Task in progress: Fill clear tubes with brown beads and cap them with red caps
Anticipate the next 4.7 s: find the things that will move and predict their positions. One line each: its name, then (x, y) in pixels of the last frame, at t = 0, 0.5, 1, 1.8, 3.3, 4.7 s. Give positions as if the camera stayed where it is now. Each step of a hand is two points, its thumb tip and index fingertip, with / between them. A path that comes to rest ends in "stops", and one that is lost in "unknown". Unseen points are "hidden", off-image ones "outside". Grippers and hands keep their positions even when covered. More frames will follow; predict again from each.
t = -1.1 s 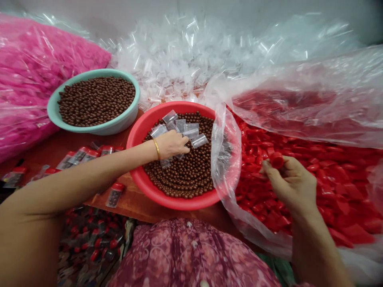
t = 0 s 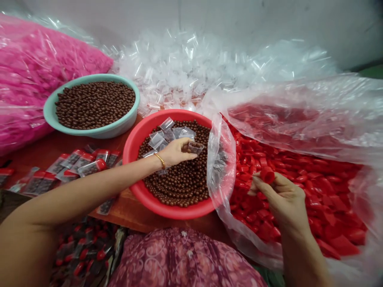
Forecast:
clear plastic tube: (194, 148) (190, 148) (191, 146) (191, 156) hidden hidden
red cap: (267, 176) (220, 146) (207, 137) (195, 155) hidden hidden
clear plastic tube: hidden hidden hidden hidden (188, 162) (195, 148)
left hand: (197, 158)/(198, 148) (201, 156)/(196, 152) (200, 151)/(196, 150) (190, 164)/(190, 161) (155, 163)/(154, 159) (200, 158)/(201, 151)
right hand: (251, 177)/(254, 179) (225, 146)/(222, 149) (211, 142)/(202, 135) (202, 164)/(190, 147) (241, 176)/(238, 171) unknown

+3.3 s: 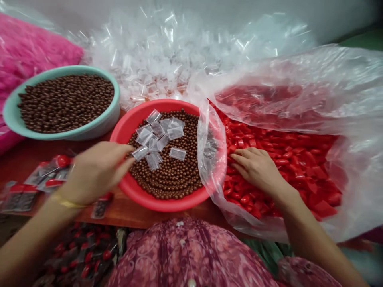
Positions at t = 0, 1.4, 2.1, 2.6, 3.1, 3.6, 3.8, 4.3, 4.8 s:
clear plastic tube: (178, 154) (184, 139) (180, 137) (183, 142) (179, 141) (170, 135) (167, 131) (171, 134) (176, 145)
red cap: hidden hidden (193, 128) (196, 130) (189, 125) (189, 143) (186, 140) (190, 127) (179, 141)
left hand: (143, 160)/(142, 156) (190, 148)/(190, 141) (185, 145)/(183, 146) (186, 154)/(187, 148) (191, 149)/(190, 144) (185, 138)/(183, 137) (185, 136)/(180, 133) (186, 141)/(181, 138) (184, 156)/(182, 152)

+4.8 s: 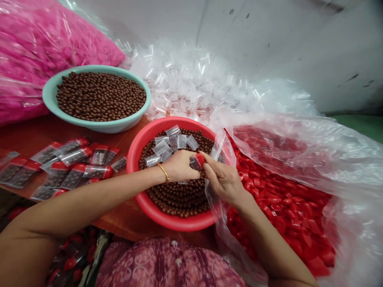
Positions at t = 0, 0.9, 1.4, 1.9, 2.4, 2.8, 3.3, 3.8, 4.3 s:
clear plastic tube: (195, 163) (193, 188) hidden hidden hidden hidden hidden hidden hidden
red cap: (201, 160) (201, 190) hidden hidden hidden hidden hidden hidden hidden
clear plastic tube: hidden hidden (185, 175) (185, 175) (189, 165) (196, 167) (200, 154) (205, 156) (200, 160)
red cap: hidden hidden hidden hidden (247, 181) (250, 184) (261, 183) (224, 152) (216, 151)
left hand: (202, 175)/(199, 171) (193, 193)/(196, 187) unknown
right hand: (205, 167)/(195, 153) (197, 155)/(182, 145) (253, 173)/(245, 172) (240, 186)/(240, 181) (246, 187)/(244, 178) (251, 191)/(248, 181) (261, 191)/(259, 179) (227, 160)/(218, 147) (218, 156)/(210, 146)

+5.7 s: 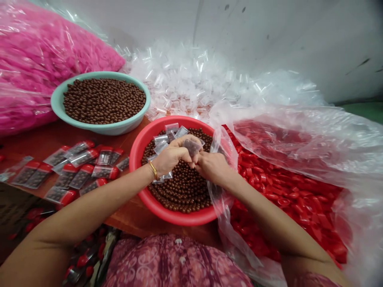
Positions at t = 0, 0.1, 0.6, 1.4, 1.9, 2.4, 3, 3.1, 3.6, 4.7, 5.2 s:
clear plastic tube: (192, 147) (195, 148) (186, 145) (193, 147) (193, 147) (190, 146) (196, 151) (196, 153) (198, 158) (202, 179) (195, 184)
red cap: (189, 167) (188, 168) (183, 176) (212, 128) (214, 133) (218, 135) (202, 145) (202, 146) (206, 154) (212, 179) (203, 184)
left hand: (191, 160)/(200, 149) (190, 158)/(199, 150) (182, 139)/(196, 145) (189, 151)/(198, 152) (190, 153)/(198, 152) (186, 140)/(201, 149) (200, 163)/(200, 158) (201, 165)/(200, 160) (202, 171)/(199, 167) (201, 188)/(197, 184) (193, 187)/(194, 183)
right hand: (196, 164)/(196, 162) (193, 169)/(192, 167) (189, 177)/(188, 178) (197, 133)/(195, 132) (199, 138)/(198, 137) (203, 140)/(200, 143) (206, 148)/(195, 139) (207, 153)/(195, 141) (217, 153)/(200, 150) (213, 130)/(187, 148) (202, 151)/(181, 150)

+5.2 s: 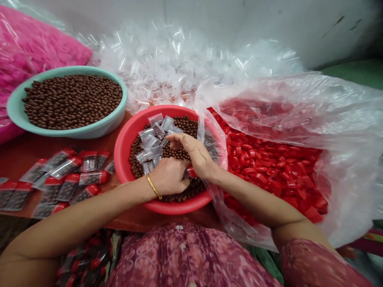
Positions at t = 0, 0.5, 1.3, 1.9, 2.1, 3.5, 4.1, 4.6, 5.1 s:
clear plastic tube: hidden hidden hidden (176, 162) (175, 161) (192, 139) (190, 140) (191, 150) (191, 147)
red cap: hidden hidden (258, 159) (256, 172) (257, 172) (259, 148) hidden hidden (199, 138)
right hand: (183, 139)/(163, 142) (241, 141)/(236, 140) (256, 154)/(262, 155) (255, 167)/(259, 163) (258, 168)/(261, 164) (263, 155)/(255, 154) (211, 131)/(214, 134) (195, 141)/(194, 139) (199, 136)/(192, 136)

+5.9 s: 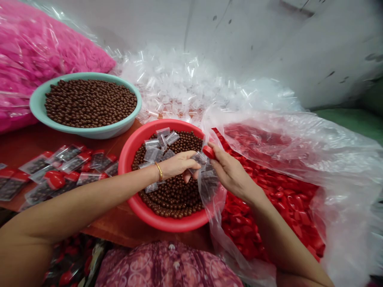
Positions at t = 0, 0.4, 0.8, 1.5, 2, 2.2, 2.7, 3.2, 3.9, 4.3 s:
clear plastic tube: (198, 161) (194, 160) (198, 165) (193, 178) hidden hidden hidden hidden hidden hidden
red cap: (208, 151) (201, 157) (205, 162) (200, 178) hidden hidden hidden hidden hidden hidden
clear plastic tube: hidden hidden hidden hidden (182, 159) (182, 159) (182, 159) (182, 163) (184, 166) (192, 152)
red cap: hidden hidden hidden hidden hidden hidden (254, 179) (262, 188) (265, 185) (268, 188)
left hand: (202, 167)/(200, 166) (196, 169)/(195, 165) (201, 178)/(198, 174) (191, 185)/(189, 180) unknown
right hand: (210, 160)/(203, 144) (205, 164)/(198, 146) (212, 166)/(200, 157) (201, 147)/(182, 137) (241, 197)/(239, 190) (228, 211)/(230, 202) (251, 185)/(249, 188) (254, 191)/(253, 195) (254, 190)/(252, 196) (267, 192)/(258, 195)

